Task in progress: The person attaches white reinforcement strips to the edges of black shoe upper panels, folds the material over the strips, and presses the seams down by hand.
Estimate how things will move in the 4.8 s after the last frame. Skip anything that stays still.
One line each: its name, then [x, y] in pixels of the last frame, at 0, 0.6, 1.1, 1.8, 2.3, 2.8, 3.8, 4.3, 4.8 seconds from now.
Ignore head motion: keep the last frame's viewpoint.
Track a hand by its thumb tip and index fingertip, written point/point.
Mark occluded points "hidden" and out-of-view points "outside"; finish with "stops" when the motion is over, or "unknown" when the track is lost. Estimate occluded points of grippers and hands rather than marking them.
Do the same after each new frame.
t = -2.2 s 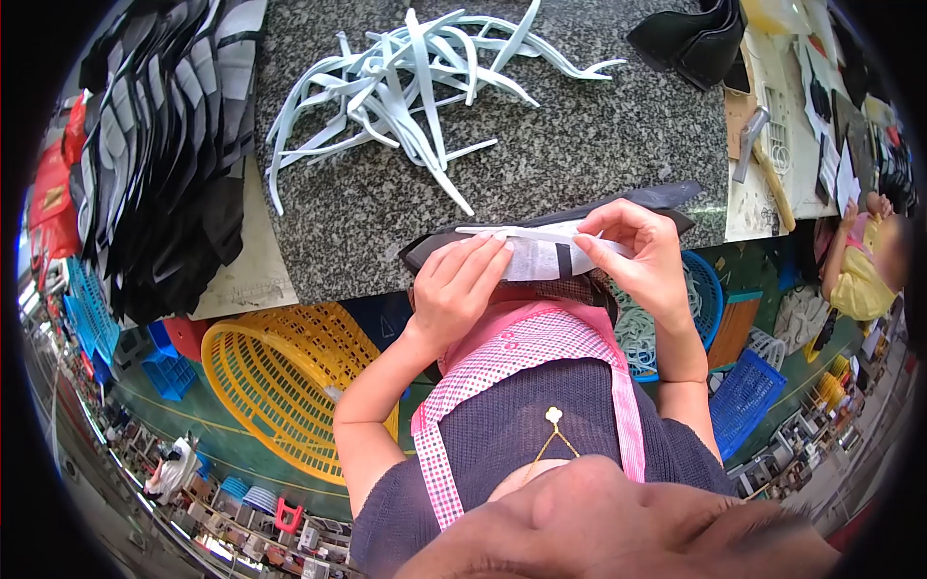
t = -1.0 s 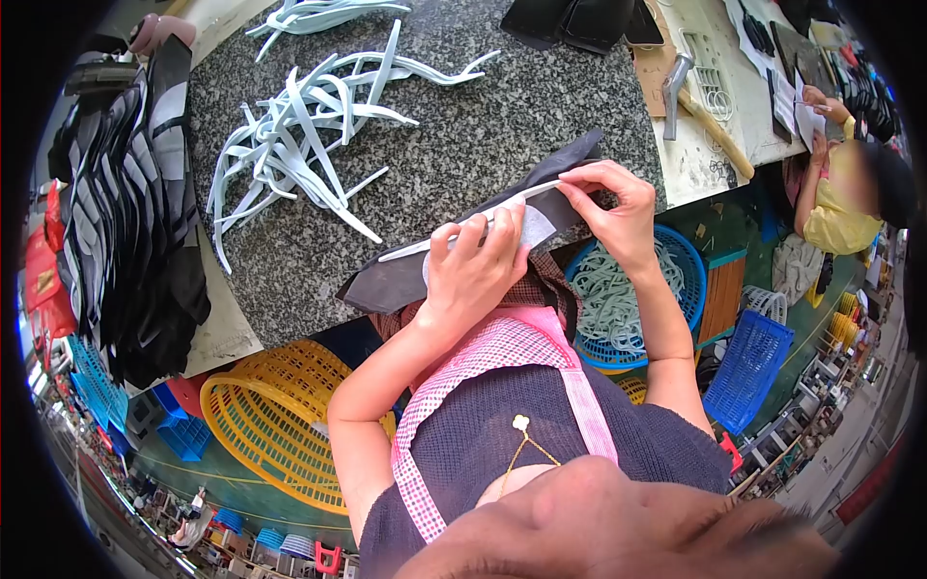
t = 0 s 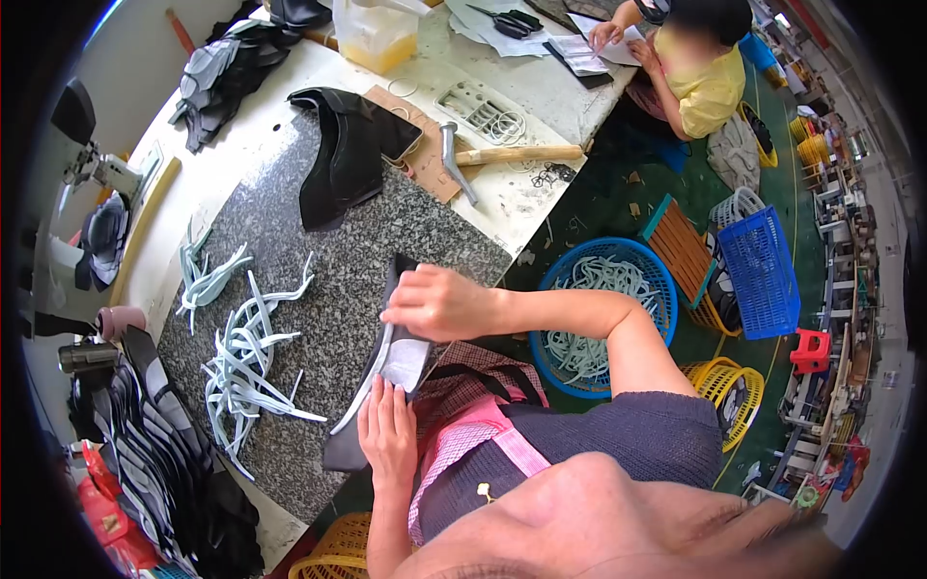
black shoe upper panel: [394, 365] [381, 361] [398, 370] [385, 390] [388, 411] [382, 425] [370, 439] [390, 414] [398, 363]
left hand: [403, 403]/[395, 389] [369, 413]/[368, 388] [392, 421]/[396, 395] [378, 418]/[347, 407] [360, 450]/[353, 421] [369, 455]/[363, 431] [351, 444]/[347, 434] [397, 452]/[377, 427] [405, 387]/[392, 365]
right hand: [404, 325]/[393, 319] [417, 428]/[390, 416] [379, 358]/[378, 345] [415, 400]/[379, 382] [412, 403]/[375, 402] [419, 438]/[370, 414] [385, 453]/[354, 431] [414, 427]/[380, 396] [452, 316]/[444, 309]

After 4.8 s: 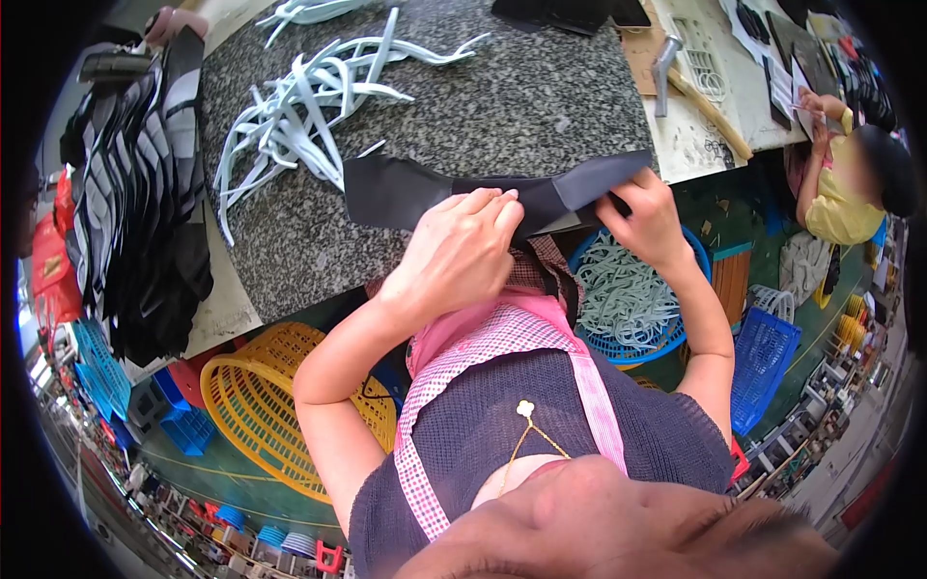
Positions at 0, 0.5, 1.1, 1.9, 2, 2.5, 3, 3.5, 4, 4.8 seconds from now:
black shoe upper panel: [514, 200] [495, 216] [498, 214] [514, 215] [514, 214] [507, 207] [510, 199] [499, 209] [485, 214] [444, 217]
left hand: [507, 230]/[510, 199] [530, 221]/[542, 187] [559, 218]/[584, 172] [575, 218]/[595, 170] [569, 219]/[597, 169] [543, 231]/[559, 194] [513, 233]/[498, 201] [465, 257]/[481, 222] [356, 240]/[351, 238] [410, 212]/[406, 201]
right hand: [600, 195]/[598, 182] [604, 177]/[587, 147] [629, 177]/[605, 164] [614, 161]/[619, 155] [616, 164]/[619, 158] [600, 220]/[606, 175] [538, 226]/[524, 190] [525, 241]/[512, 227] [519, 239]/[511, 228] [442, 228]/[432, 216]

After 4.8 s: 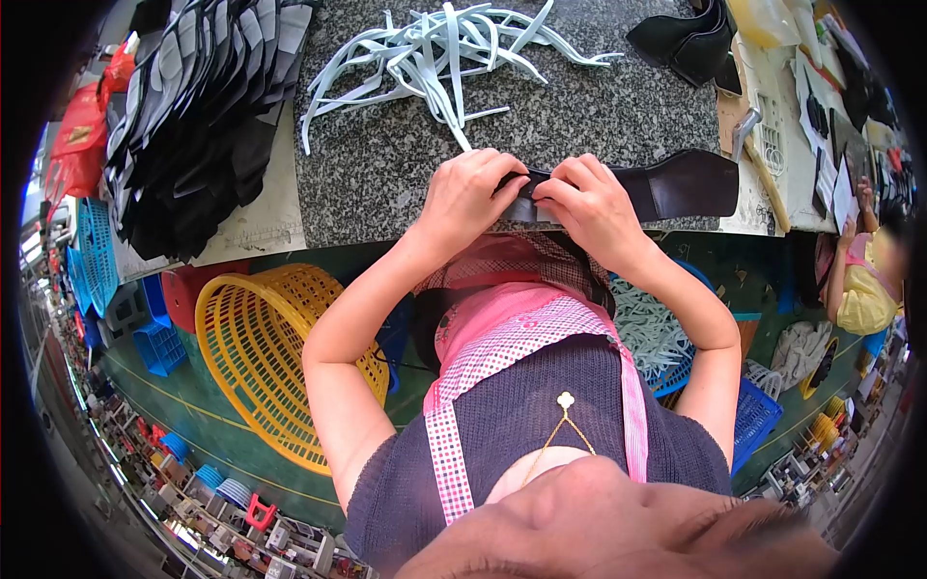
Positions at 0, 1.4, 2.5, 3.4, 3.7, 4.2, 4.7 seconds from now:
black shoe upper panel: [558, 194] [725, 53] [713, 45] stops
white reinforcement strip: hidden hidden hidden hidden hidden [451, 18] [584, 65]
left hand: [516, 181]/[515, 169] [741, 378]/[803, 415] unknown
right hand: [544, 205]/[542, 190] [761, 95]/[751, 88] [635, 11]/outside [654, 143]/[646, 131] [680, 91]/[671, 80] [436, 20]/[470, 19] [576, 67]/[552, 53]

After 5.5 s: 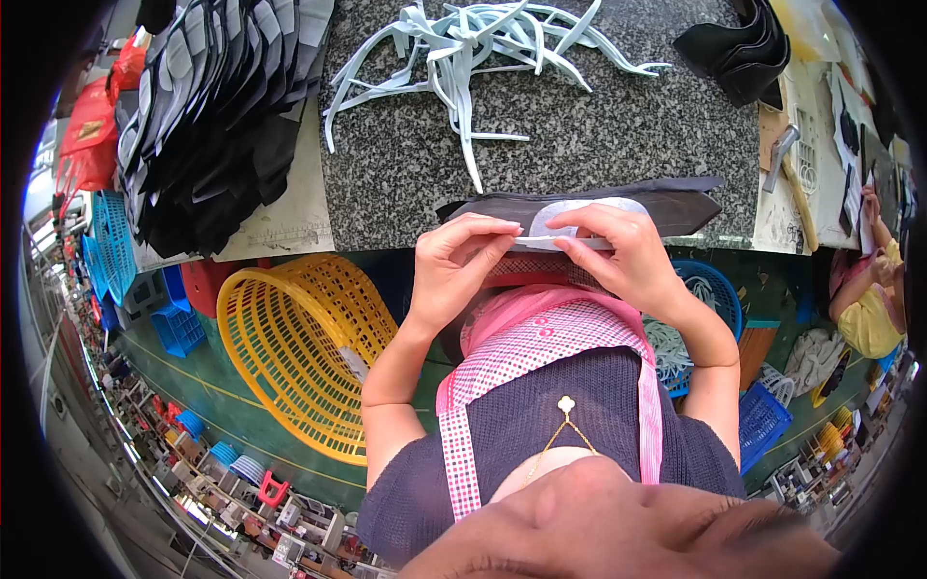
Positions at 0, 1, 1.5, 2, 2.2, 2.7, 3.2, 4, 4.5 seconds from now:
black shoe upper panel: [579, 214] [573, 216] [582, 230] [584, 232] [580, 229] [585, 220] [589, 215] [590, 218] [609, 263]
white reinforcement strip: [539, 239] [541, 203] [571, 199] [590, 200] [590, 197] [597, 199] [599, 197] [596, 199] [631, 258]
left hand: [508, 242]/[513, 225] [501, 225]/[514, 209] [514, 232]/[526, 209] [514, 235]/[538, 207] [518, 231]/[537, 201] [611, 238]/[624, 200] [612, 233]/[639, 192] [570, 249]/[588, 218] [576, 285]/[608, 264]
right hand: [561, 243]/[560, 233] [533, 201]/[549, 190] [601, 201]/[609, 189] [639, 207]/[646, 199] [637, 199]/[644, 193] [669, 197]/[674, 187] [675, 169]/[684, 164] [615, 255]/[619, 207] [643, 161]/[610, 199]

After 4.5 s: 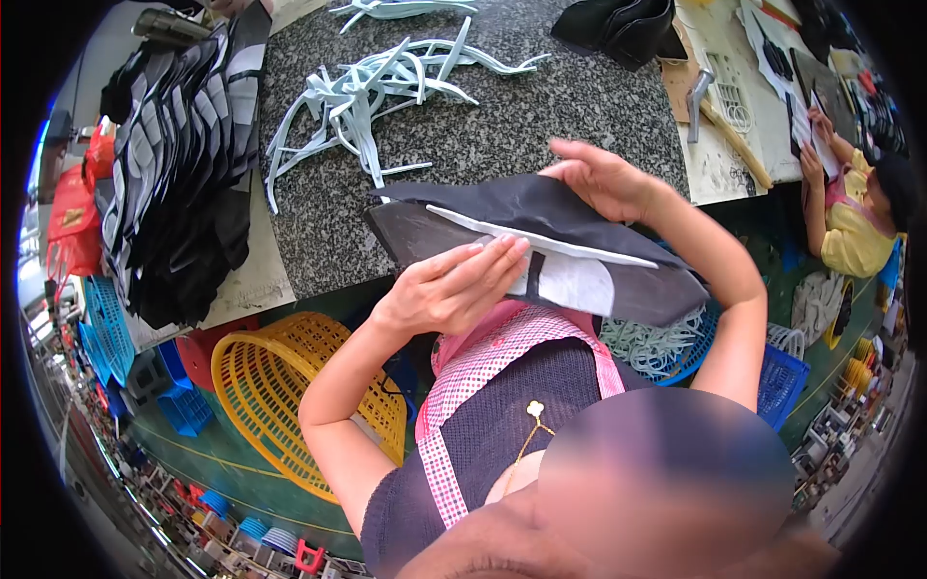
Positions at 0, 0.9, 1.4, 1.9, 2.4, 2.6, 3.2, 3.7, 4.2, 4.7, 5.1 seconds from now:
black shoe upper panel: [539, 258] [505, 224] [480, 243] [470, 251] [453, 250] [450, 249] [493, 239] [539, 210] [532, 209] [527, 213] [531, 221]
left hand: [492, 281]/[516, 254] [450, 226]/[428, 168] [425, 261]/[440, 239] [420, 270]/[434, 246] [423, 250]/[414, 228] [419, 246]/[415, 226] [460, 284]/[467, 247] [557, 253]/[551, 202] [558, 216]/[569, 186] [568, 223]/[592, 177] [597, 207]/[599, 170]
right hand: [545, 152]/[521, 197] [518, 258]/[504, 216] [507, 255]/[476, 229] [476, 284]/[449, 231] [463, 244]/[454, 230] [460, 257]/[445, 230] [498, 285]/[504, 210] [623, 201]/[627, 183] [629, 155]/[636, 116] [634, 181]/[609, 169] [632, 165]/[610, 152]

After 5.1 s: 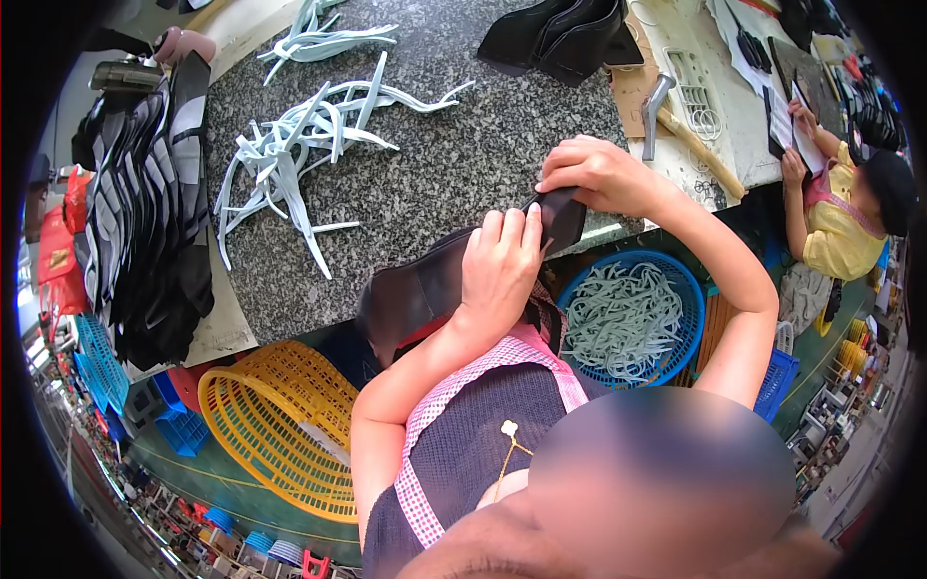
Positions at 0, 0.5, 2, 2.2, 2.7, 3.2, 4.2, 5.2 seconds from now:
black shoe upper panel: [461, 268] [459, 268] [458, 254] [453, 259] [454, 267] [435, 200] [535, 18] [535, 18]
black shoe upper panel: hidden hidden hidden hidden hidden hidden [103, 187] [395, 283]
left hand: [533, 245]/[532, 207] [561, 236]/[532, 210] [460, 279]/[449, 247] [444, 310]/[446, 261] [431, 306]/[446, 270] [231, 252]/[230, 246] [117, 183]/[106, 208] [313, 187]/[298, 176]
right hand: [571, 196]/[544, 186] [559, 194]/[550, 184] [489, 264]/[471, 241] [489, 259]/[473, 248] [479, 297]/[468, 284] [520, 224]/[516, 200] [596, 33]/[616, 7] [318, 119]/[304, 104]

